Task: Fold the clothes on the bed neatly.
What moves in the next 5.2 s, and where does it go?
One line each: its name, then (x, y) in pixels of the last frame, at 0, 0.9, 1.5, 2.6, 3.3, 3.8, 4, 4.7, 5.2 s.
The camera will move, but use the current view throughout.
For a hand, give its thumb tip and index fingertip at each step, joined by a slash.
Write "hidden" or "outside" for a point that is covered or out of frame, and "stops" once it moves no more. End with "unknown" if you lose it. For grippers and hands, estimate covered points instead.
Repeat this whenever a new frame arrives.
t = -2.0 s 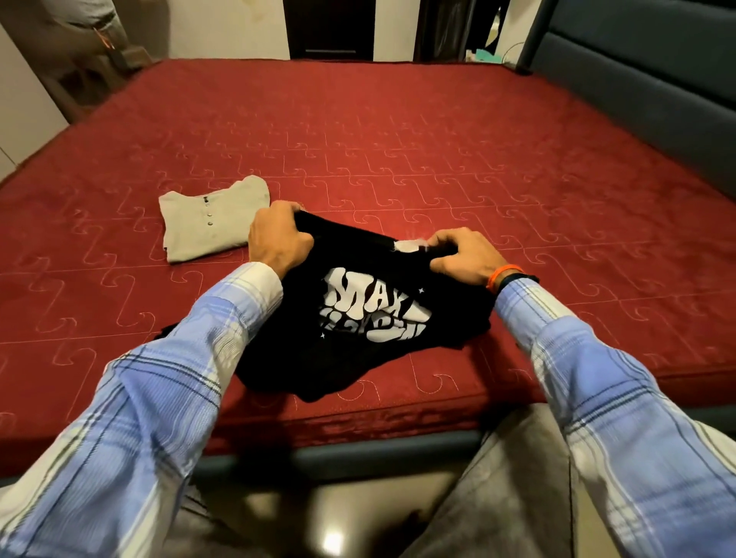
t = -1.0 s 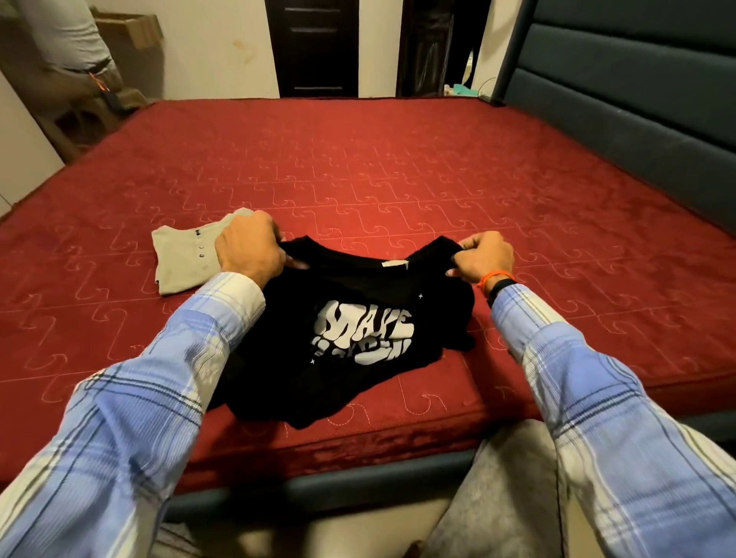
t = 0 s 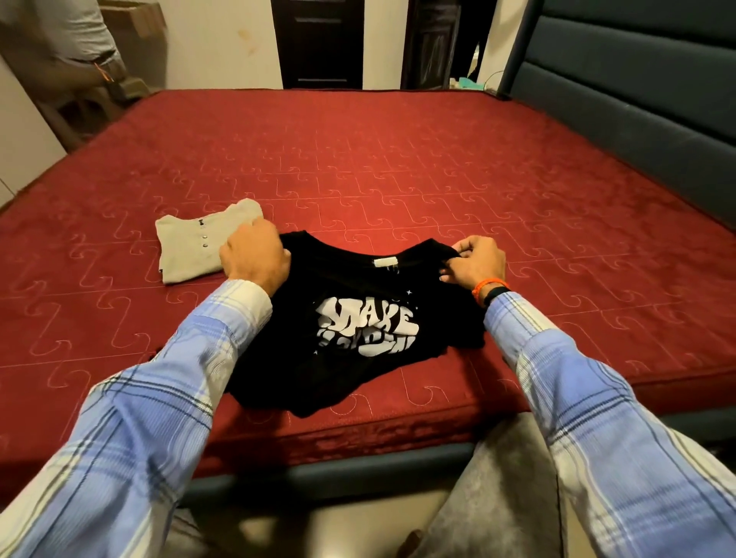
black printed T-shirt: (351, 326) (412, 217) (491, 211) (493, 198) (482, 236) (490, 227) (524, 169) (446, 267) (375, 300)
left hand: (272, 246)/(259, 237) outside outside outside outside (446, 3)/(435, 32) outside (314, 239)/(327, 231) (215, 257)/(227, 253)
right hand: (455, 267)/(449, 256) (620, 32)/(618, 23) outside outside outside (728, 26)/(718, 28) outside (434, 323)/(438, 321) (251, 406)/(259, 393)

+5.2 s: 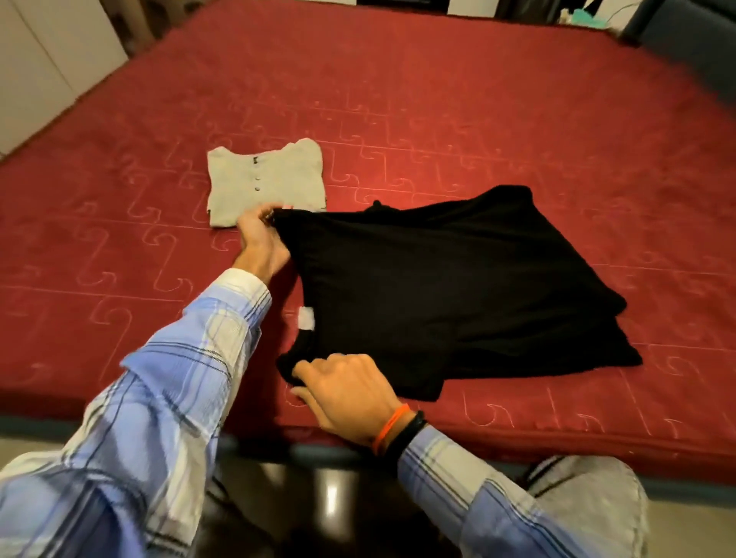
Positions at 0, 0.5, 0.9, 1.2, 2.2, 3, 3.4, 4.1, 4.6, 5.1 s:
black printed T-shirt: (451, 293) (447, 295) (434, 304) (434, 304) (434, 304) (435, 305) (437, 312) (434, 310) (435, 312) (444, 319)
left hand: (270, 206)/(284, 205) (296, 271)/(296, 239) (307, 301)/(301, 265) (322, 344)/(339, 321) (462, 410)/(455, 365) (453, 380)/(445, 365) (475, 410)/(471, 405) (505, 389)/(512, 361) (511, 380)/(509, 364) (550, 421)/(548, 411)
right hand: (293, 394)/(303, 378) (315, 394)/(298, 373) (299, 422)/(307, 370) (365, 437)/(380, 398) (528, 397)/(522, 365) (558, 383)/(548, 373) (584, 399)/(571, 384) (589, 362)/(613, 359) (617, 370)/(621, 361) (658, 374)/(653, 370)

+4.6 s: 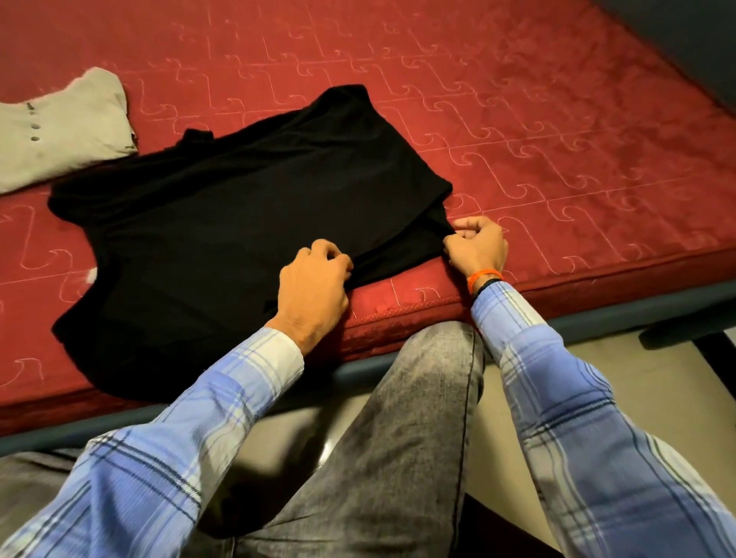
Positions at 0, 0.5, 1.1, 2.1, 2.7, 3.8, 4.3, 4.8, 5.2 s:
black printed T-shirt: (259, 228) (264, 231) (267, 233) (270, 236) (274, 235) (262, 215) (257, 209) stops
left hand: (344, 274)/(344, 260) (382, 301)/(381, 292) (342, 311)/(334, 309) (325, 312)/(318, 307) (311, 336)/(320, 298) (260, 233)/(257, 241) (307, 237)/(301, 220) (324, 247)/(305, 217) (230, 281)/(225, 261)
right hand: (446, 239)/(448, 230) (478, 232)/(472, 229) (475, 239)/(491, 232) (420, 289)/(405, 266) (449, 273)/(428, 256) (436, 190)/(435, 178) (356, 198)/(363, 188) (368, 206)/(394, 170) (276, 249)/(289, 243)

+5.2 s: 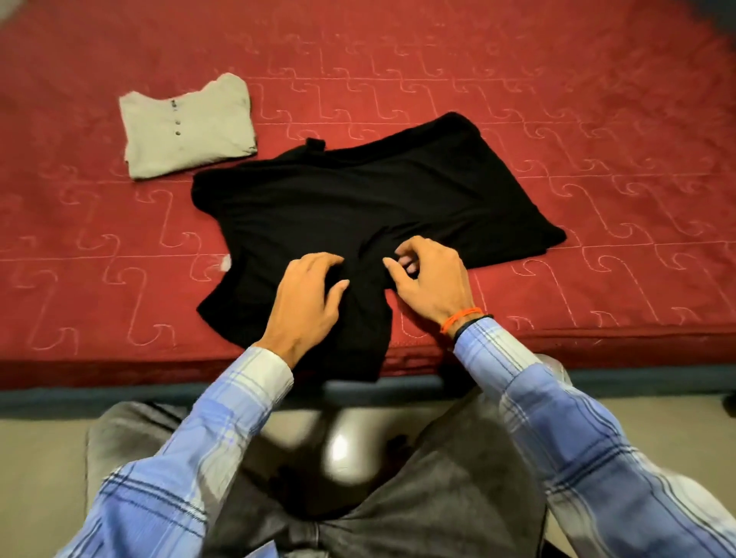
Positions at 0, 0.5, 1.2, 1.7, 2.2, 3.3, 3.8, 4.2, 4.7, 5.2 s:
left hand: (342, 283)/(337, 263) (261, 359)/(250, 300) (199, 299)/(203, 304) (201, 298)/(189, 286) (234, 317)/(191, 282) (272, 288)/(245, 242) (289, 255)/(278, 222) (368, 166)/(359, 148) (351, 127)/(347, 127) (369, 128)/(365, 134)
right hand: (387, 259)/(398, 255) (322, 277)/(341, 283) (313, 207)/(299, 220) (299, 261)/(308, 244) (323, 294)/(306, 271) (306, 223)/(315, 211) (326, 218)/(336, 196) (438, 152)/(439, 131) (441, 127)/(450, 121) (460, 135)/(457, 124)

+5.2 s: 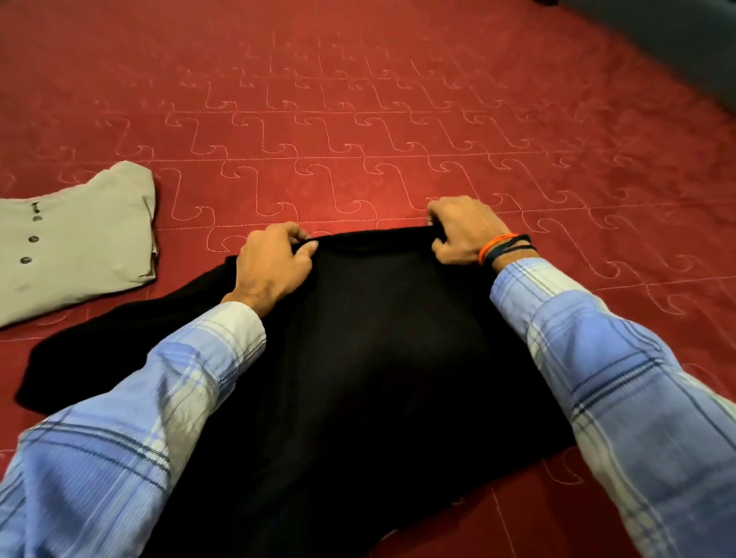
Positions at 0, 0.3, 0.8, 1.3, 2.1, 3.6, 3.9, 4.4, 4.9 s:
black printed T-shirt: (328, 385) (322, 385) (313, 426) (307, 458) (300, 440) (296, 474) (296, 474) (311, 449) (299, 472)
left hand: (314, 238)/(311, 245) (310, 229)/(302, 239) (296, 316)/(329, 292) (373, 395)/(372, 369) (387, 390)/(351, 333) (413, 412)/(349, 324) (369, 416)/(342, 367) (156, 441)/(128, 415) (43, 403)/(126, 406)
right hand: (441, 238)/(435, 222) (445, 232)/(439, 214) (497, 280)/(478, 256) (538, 335)/(517, 318) (514, 269)/(528, 273) (433, 365)/(494, 300) (398, 383)/(426, 341) (200, 382)/(268, 357) (144, 461)/(188, 379)

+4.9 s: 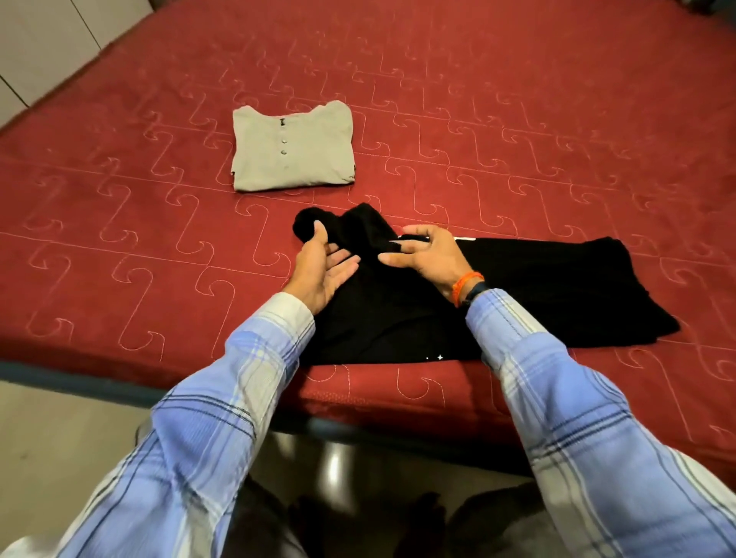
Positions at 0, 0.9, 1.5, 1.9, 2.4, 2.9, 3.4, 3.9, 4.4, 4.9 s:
left hand: (323, 223)/(342, 249) (302, 243)/(281, 220) (312, 244)/(302, 216) (323, 256)/(317, 224) (339, 301)/(331, 261) (338, 316)/(323, 243) (366, 297)/(372, 249) (567, 303)/(541, 259) (596, 308)/(556, 260) (586, 305)/(560, 258)
right hand: (381, 263)/(396, 234) (381, 274)/(397, 248) (372, 284)/(405, 233) (372, 293)/(403, 241) (407, 299)/(400, 293) (371, 312)/(393, 262) (403, 287)/(421, 255) (597, 292)/(615, 278) (602, 285)/(635, 293) (606, 266)/(615, 242)

